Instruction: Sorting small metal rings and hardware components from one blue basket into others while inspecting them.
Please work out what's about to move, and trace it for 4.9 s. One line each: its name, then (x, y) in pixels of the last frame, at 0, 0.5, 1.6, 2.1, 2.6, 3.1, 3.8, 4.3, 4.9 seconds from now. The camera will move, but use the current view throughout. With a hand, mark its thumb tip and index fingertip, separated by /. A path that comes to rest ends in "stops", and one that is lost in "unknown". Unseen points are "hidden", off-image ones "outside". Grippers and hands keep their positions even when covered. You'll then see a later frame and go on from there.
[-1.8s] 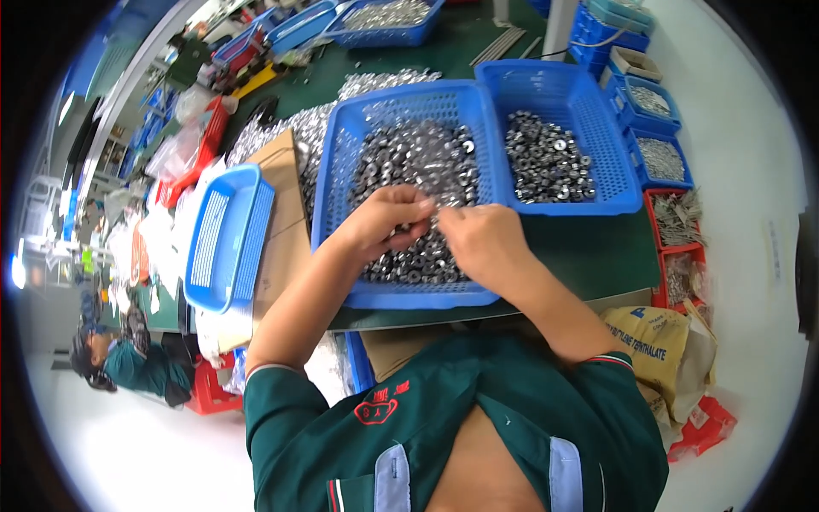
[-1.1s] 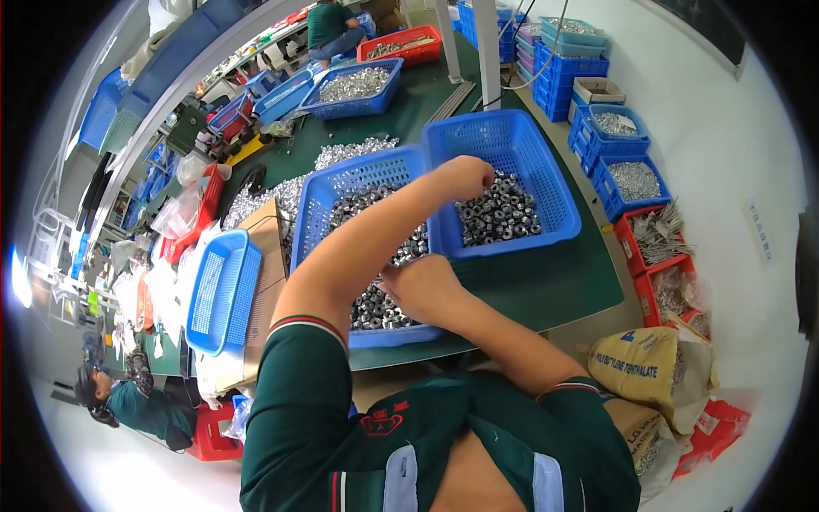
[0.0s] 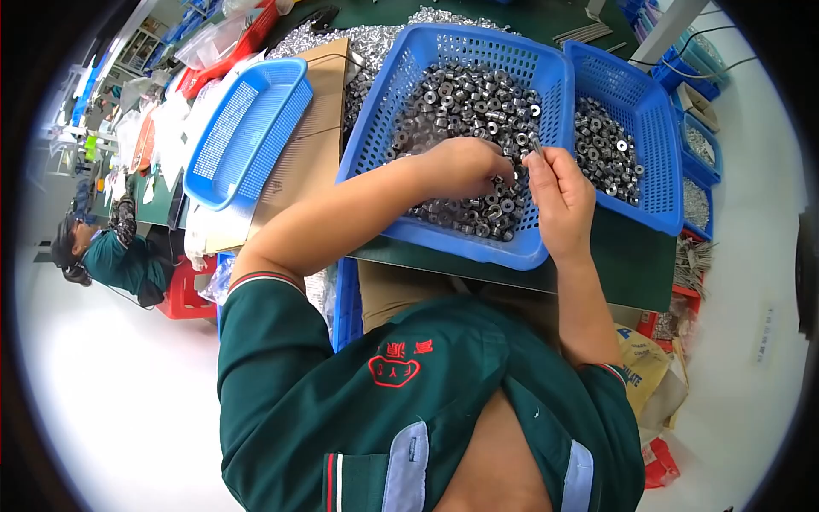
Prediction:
small metal pin tool: (535, 147) (534, 150) (507, 159) (514, 157) (505, 158) (508, 156) (503, 161) (500, 155) (514, 154)
handful of metal rings: hidden (511, 178) (500, 152) (505, 149) (478, 191) (498, 152) (492, 153) (483, 147) (490, 202)
left hand: (487, 191)/(508, 181) (501, 185)/(506, 174) (501, 164)/(502, 155) (508, 157)/(509, 154) (472, 204)/(482, 195) (502, 155)/(499, 163) (504, 144)/(505, 154) (501, 129)/(500, 145) (482, 223)/(489, 210)
right hand: (530, 160)/(529, 164) (528, 160)/(529, 165) (505, 173)/(517, 178) (508, 167)/(518, 174) (509, 164)/(514, 172) (510, 165)/(515, 173) (503, 172)/(516, 182) (502, 169)/(516, 178) (512, 165)/(519, 171)

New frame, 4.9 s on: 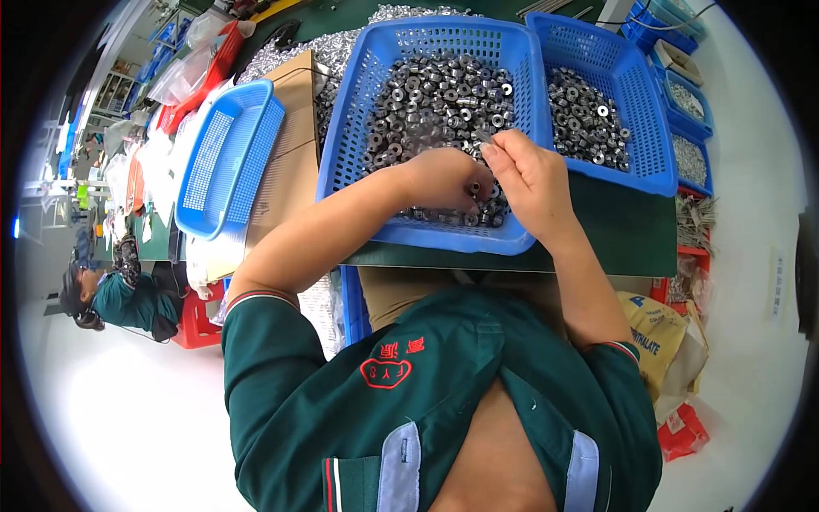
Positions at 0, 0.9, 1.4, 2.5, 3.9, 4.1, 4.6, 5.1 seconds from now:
small metal pin tool: (486, 138) (476, 140) (475, 141) (495, 132) (472, 144) (475, 142) (452, 156) (452, 159)
handful of metal rings: (475, 189) (465, 137) (465, 140) (487, 138) (462, 138) (464, 135) hidden hidden
left hand: (470, 212)/(476, 197) (472, 116)/(482, 130) (474, 121)/(466, 136) (501, 157)/(495, 150) (475, 122)/(466, 139) (478, 119)/(469, 131) (566, 90)/(561, 96) (572, 96)/(581, 93)
right hand: (486, 149)/(495, 155) (479, 152)/(490, 157) (477, 156)/(491, 163) (496, 142)/(502, 151) (474, 160)/(490, 167) (477, 150)/(493, 160) (457, 168)/(476, 171) (453, 167)/(463, 162)

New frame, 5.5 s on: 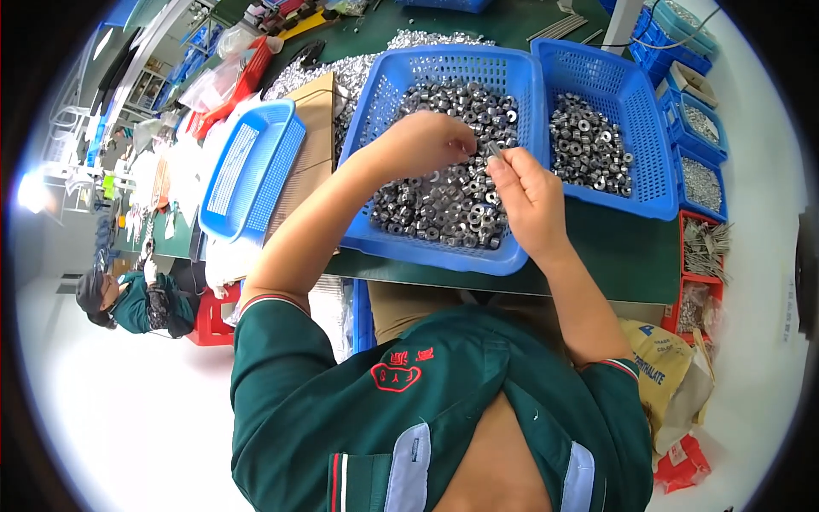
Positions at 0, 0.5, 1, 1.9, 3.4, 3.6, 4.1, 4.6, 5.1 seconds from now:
small metal pin tool: (494, 150) (495, 157) (494, 162) (480, 163) (484, 160) (483, 162) (480, 167) (481, 166) (491, 157)
left hand: (467, 154)/(471, 144) (451, 163)/(455, 151) (447, 166)/(455, 148) (462, 159)/(476, 148) (471, 152)/(486, 149) (469, 150)/(488, 143) (473, 155)/(474, 154) (476, 149)/(472, 156) (483, 188)/(487, 188)
right hand: (492, 162)/(497, 171) (493, 169)/(499, 176) (489, 171)/(499, 181) (484, 175)/(491, 176) (486, 174)/(492, 179) (485, 174)/(491, 178) (482, 179)/(496, 188) (482, 175)/(497, 185) (489, 167)/(493, 177)

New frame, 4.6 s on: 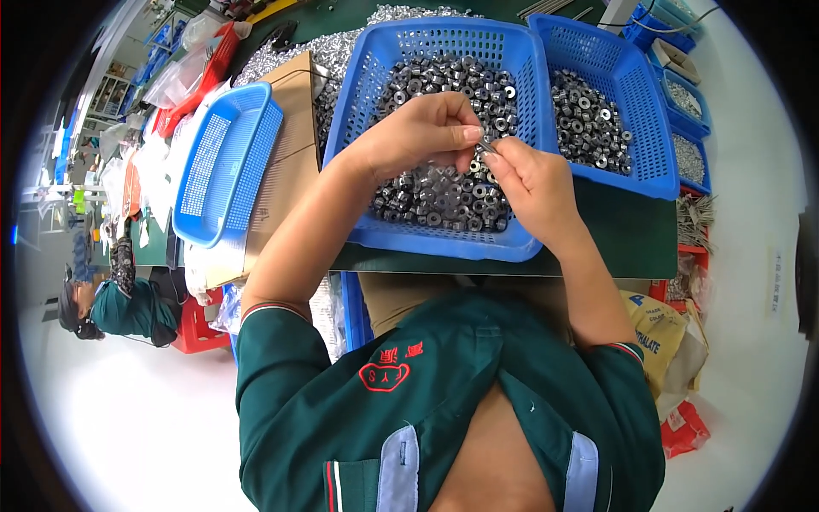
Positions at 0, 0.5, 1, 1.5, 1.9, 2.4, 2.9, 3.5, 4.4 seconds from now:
small metal pin tool: (486, 146) (498, 137) (492, 138) (492, 140) (490, 144) (491, 142) (517, 130) (506, 132) (489, 145)
left hand: (483, 128)/(476, 135) (485, 169)/(489, 168) (496, 208)/(492, 196) (472, 114)/(486, 133) (478, 116)/(491, 129) (481, 119)/(492, 130) (503, 164)/(497, 167) (505, 202)/(505, 189) (477, 130)/(476, 130)
right hand: (489, 156)/(504, 166) (498, 148)/(499, 157) (496, 150)/(500, 154) (495, 152)/(501, 161) (490, 155)/(501, 164) (493, 156)/(503, 168) (511, 147)/(509, 157) (506, 146)/(508, 155) (491, 156)/(499, 165)

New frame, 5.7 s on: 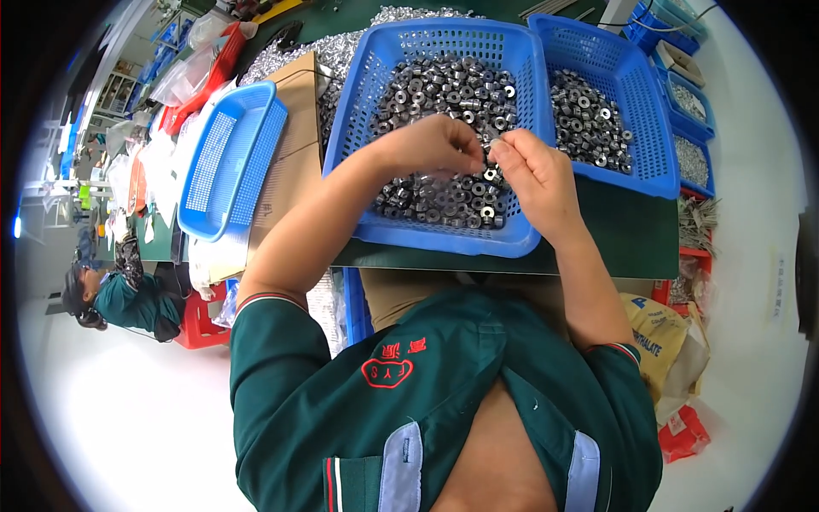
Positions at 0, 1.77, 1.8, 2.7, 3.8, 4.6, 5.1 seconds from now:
small metal pin tool: (493, 138) (483, 143) (483, 143) (476, 134) (464, 156) (490, 142) (487, 143)
handful of metal rings: hidden (460, 142) (460, 142) (439, 137) (578, 53) hidden hidden
left hand: (481, 167)/(475, 163) (477, 122)/(480, 135) (476, 122)/(480, 135) (475, 103)/(474, 118) (580, 70)/(586, 58) (405, 188)/(416, 175) (428, 171)/(428, 163)
right hand: (495, 146)/(500, 155) (484, 155)/(497, 162) (484, 155)/(497, 162) (476, 149)/(489, 158) (467, 162)/(478, 166) (488, 155)/(498, 160) (486, 154)/(498, 159)

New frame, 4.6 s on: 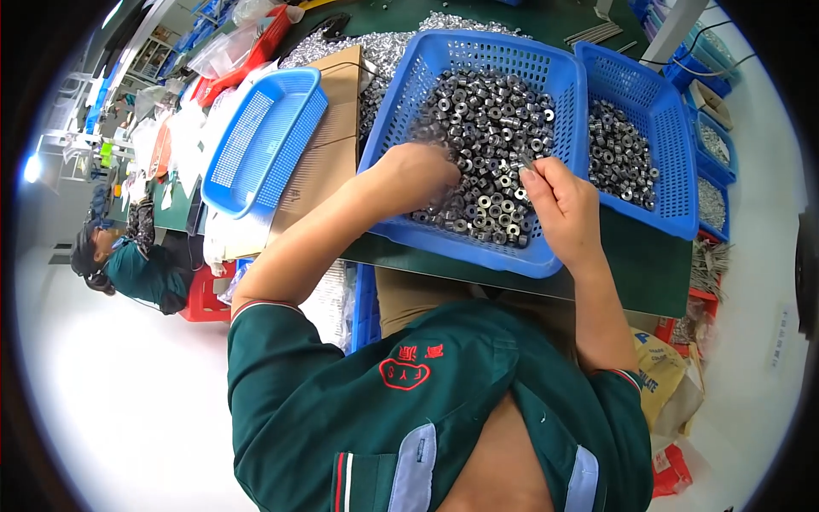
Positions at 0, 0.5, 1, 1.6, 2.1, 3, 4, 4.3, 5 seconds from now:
left hand: (436, 195)/(448, 184) (461, 181)/(461, 173) (513, 134)/(512, 133) (515, 158)/(508, 162) (523, 153)/(526, 150) (478, 171)/(488, 164) (500, 147)/(510, 144) (512, 155)/(517, 152) (514, 138)/(514, 140)

